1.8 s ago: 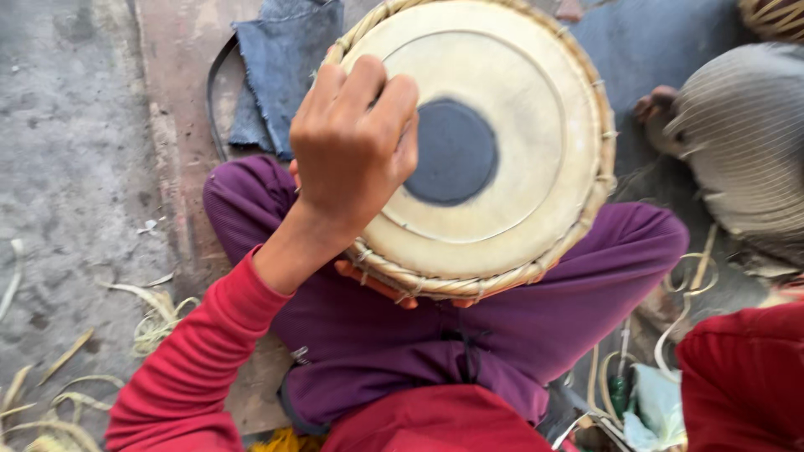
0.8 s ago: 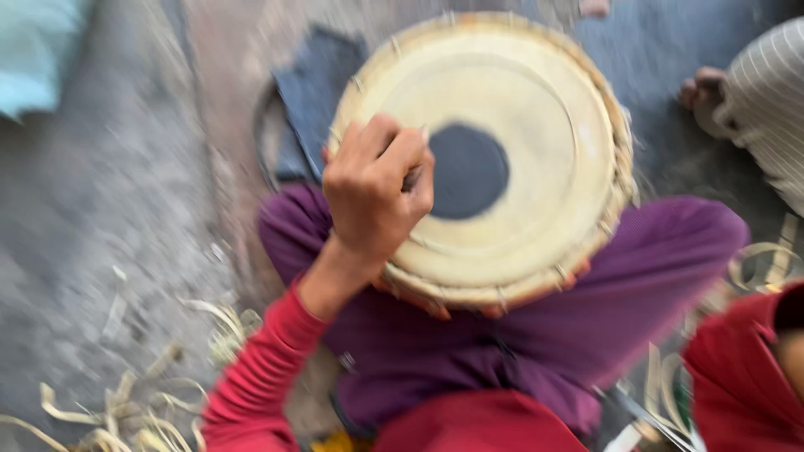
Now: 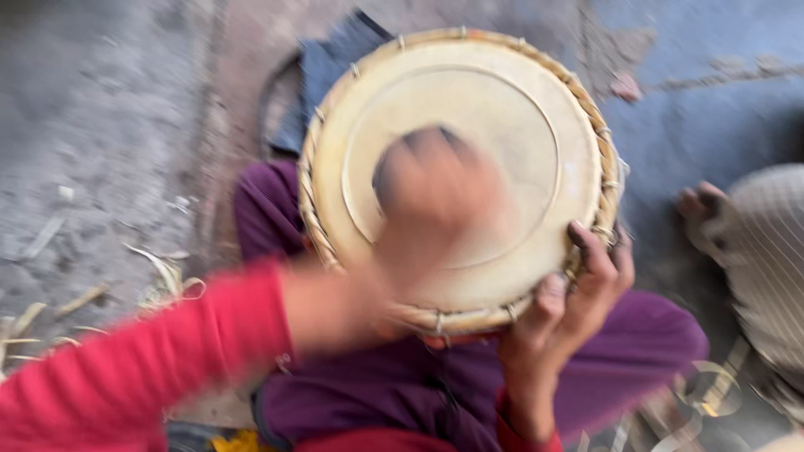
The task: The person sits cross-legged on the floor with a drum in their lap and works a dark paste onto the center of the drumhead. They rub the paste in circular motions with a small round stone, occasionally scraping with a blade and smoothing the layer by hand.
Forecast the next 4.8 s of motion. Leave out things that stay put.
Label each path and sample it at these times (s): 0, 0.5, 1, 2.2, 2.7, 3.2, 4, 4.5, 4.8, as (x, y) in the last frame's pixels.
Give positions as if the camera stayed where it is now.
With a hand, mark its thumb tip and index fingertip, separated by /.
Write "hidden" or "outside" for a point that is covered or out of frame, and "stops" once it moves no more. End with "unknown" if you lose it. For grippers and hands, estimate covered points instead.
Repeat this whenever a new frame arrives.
laced drum with black center spot: (462, 182) (470, 195) (497, 219) (599, 278) (607, 303) (614, 314) (655, 347) (711, 349) (711, 349)
small round black stone: hidden hidden hidden hidden hidden hidden (573, 351) (682, 426) (798, 415)
right hand: (565, 281)/(584, 236) (565, 272)/(586, 234) (580, 282)/(595, 247) (708, 360)/(718, 327) (704, 381)/(714, 353) (720, 383)/(731, 356) outside (730, 405)/(781, 362) outside

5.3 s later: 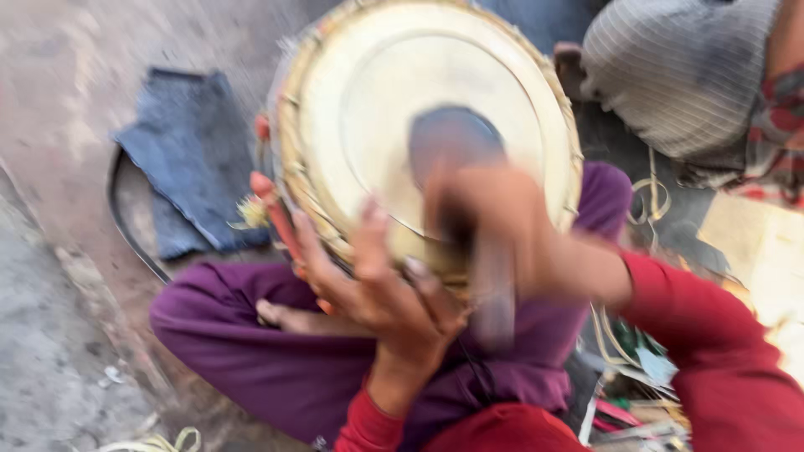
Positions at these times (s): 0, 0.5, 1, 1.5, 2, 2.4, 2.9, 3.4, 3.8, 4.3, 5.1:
laced drum with black center spot: (421, 144) (478, 142) (495, 128) (471, 134) (459, 135) (466, 135) (475, 127) (459, 120) (425, 126) (413, 181) (399, 174)
small round black stone: (455, 229) hidden hidden hidden (519, 214) (571, 79) (547, 59) (521, 38) (500, 21) (440, 69) (551, 199)
left hand: (397, 270)/(360, 235) (482, 249)/(464, 202) (492, 247)/(470, 232) (484, 264)/(471, 246) (490, 254)/(464, 250) (499, 247)/(479, 245) (499, 248)/(476, 249) (490, 230)/(469, 237) (495, 234)/(459, 244) (421, 317)/(423, 274) (458, 278)/(454, 254)
right hand: (477, 190)/(461, 117) (550, 66)/(546, 12) (566, 68)/(562, 22) (540, 108)/(533, 64) (547, 129)/(538, 89) (586, 59)/(577, 29) (574, 57)/(562, 32) (500, 42)/(485, 23) outside (454, 6)/(430, 14) (592, 247)/(560, 172)

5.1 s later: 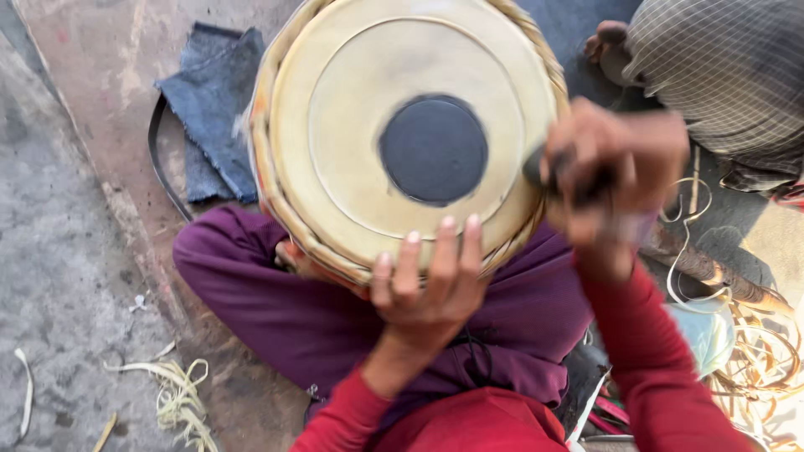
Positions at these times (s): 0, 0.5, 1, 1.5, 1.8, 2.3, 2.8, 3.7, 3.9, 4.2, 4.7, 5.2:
laced drum with black center spot: (408, 138) (429, 131) (463, 115) (474, 105) (468, 100) (466, 101) (469, 86) (419, 153) (421, 146) (408, 158) (399, 164) (416, 161)
small round black stone: (553, 169) (441, 231) (516, 135) (588, 42) (594, 50) hidden hidden (422, 155) (394, 201) (408, 195) (407, 214) (377, 178)
left hand: (459, 250)/(455, 224) (403, 257)/(384, 192) (444, 208)/(442, 148) (471, 179)/(478, 129) (478, 183)/(478, 135) (447, 202)/(427, 187) (418, 194)/(363, 212) (423, 231)/(341, 183) (418, 218)/(366, 172) (428, 213)/(401, 148) (442, 211)/(420, 205) (400, 123)/(371, 135)
right hand: (587, 220)/(568, 143) (453, 169)/(449, 115) (545, 37)/(552, 10) outside outside (555, 19)/outside (461, 82)/(469, 55) (446, 65)/(423, 60) (652, 115)/(595, 42) (588, 191)/(581, 143) (566, 231)/(564, 175) (550, 259)/(561, 217)

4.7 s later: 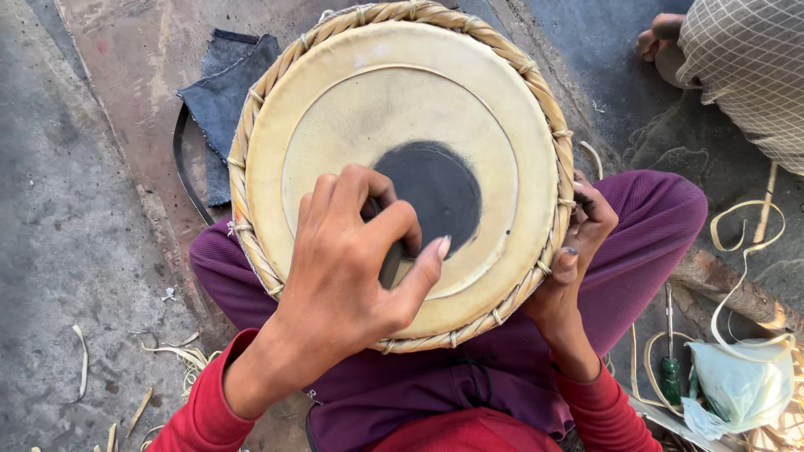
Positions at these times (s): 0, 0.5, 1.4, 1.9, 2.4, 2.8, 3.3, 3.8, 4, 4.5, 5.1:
laced drum with black center spot: (402, 176) (422, 173) (346, 157) (324, 171) (331, 158) (352, 176) (353, 168) (357, 170) (356, 180) (360, 171) (372, 176)
small round black stone: (384, 249) (344, 217) hidden hidden hidden hidden hidden hidden hidden hidden hidden
left hand: (425, 245)/(398, 241) (372, 157)/(335, 174) (328, 128)/(324, 146) (234, 63)/(233, 81) (329, 119)/(327, 138) (253, 78)/(254, 95) (331, 144)/(328, 159) (356, 159)/(351, 175) (265, 89)/(264, 104) (362, 73)/(358, 90) (349, 46)/(345, 61)
right hand: (576, 265)/(586, 194) (554, 295)/(579, 241) (449, 248)/(510, 169) (413, 247)/(475, 166) (449, 237)/(496, 184) (474, 252)/(515, 211) (480, 270)/(512, 242) (486, 267)/(510, 250) (475, 275)/(501, 250) (465, 277)/(493, 270) (478, 264)/(502, 274)

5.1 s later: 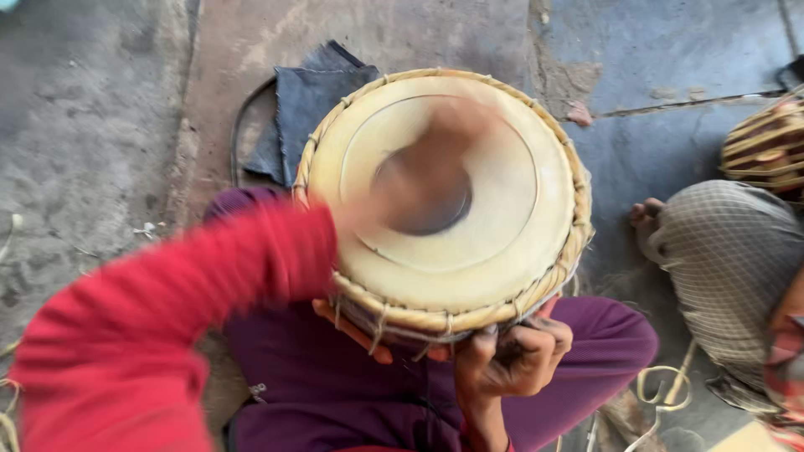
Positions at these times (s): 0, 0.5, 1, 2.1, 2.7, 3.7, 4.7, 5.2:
laced drum with black center spot: (442, 213) (436, 206) (437, 212) (426, 216) (443, 211) (437, 236) (459, 238) (440, 222)
left hand: (473, 116)/(466, 125) (470, 202)/(464, 211) (430, 185)/(424, 194) (421, 85)/(418, 93) (455, 111)/(451, 118) (445, 267)/(413, 228) (413, 202)/(403, 122) (372, 230)/(317, 160)
right hand: (489, 321)/(505, 336) (514, 327)/(523, 342) (516, 330)/(527, 343) (498, 320)/(509, 333) (518, 319)/(527, 336) (505, 329)/(542, 306) (518, 179)/(507, 123) (412, 164)/(421, 142)

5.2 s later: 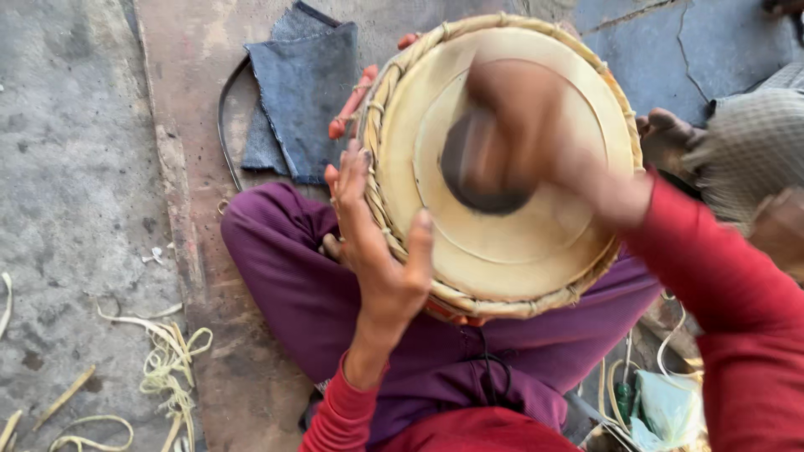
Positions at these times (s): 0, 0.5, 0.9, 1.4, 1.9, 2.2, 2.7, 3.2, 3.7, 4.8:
laced drum with black center spot: (496, 169) (510, 163) (543, 145) (567, 143) (575, 145) (585, 149) (576, 142) (572, 148) (541, 154) (475, 193)
left hand: (421, 195)/(349, 132) (442, 198)/(408, 153) (493, 185)/(464, 138) (535, 189)/(507, 143) (551, 212)/(516, 167) (552, 217)/(511, 173) (547, 213)/(500, 166) (547, 210)/(500, 159) (497, 227)/(437, 183) (397, 280)/(391, 224)
right hand: (466, 113)/(459, 88) (504, 27)/(504, 14) (545, 57)/(545, 40) (593, 8)/outside (582, 71)/(585, 49) (574, 90)/(579, 67) (555, 95)/(561, 71) (567, 41)/(597, 18) (525, 82)/(545, 52) (441, 136)/(468, 121)

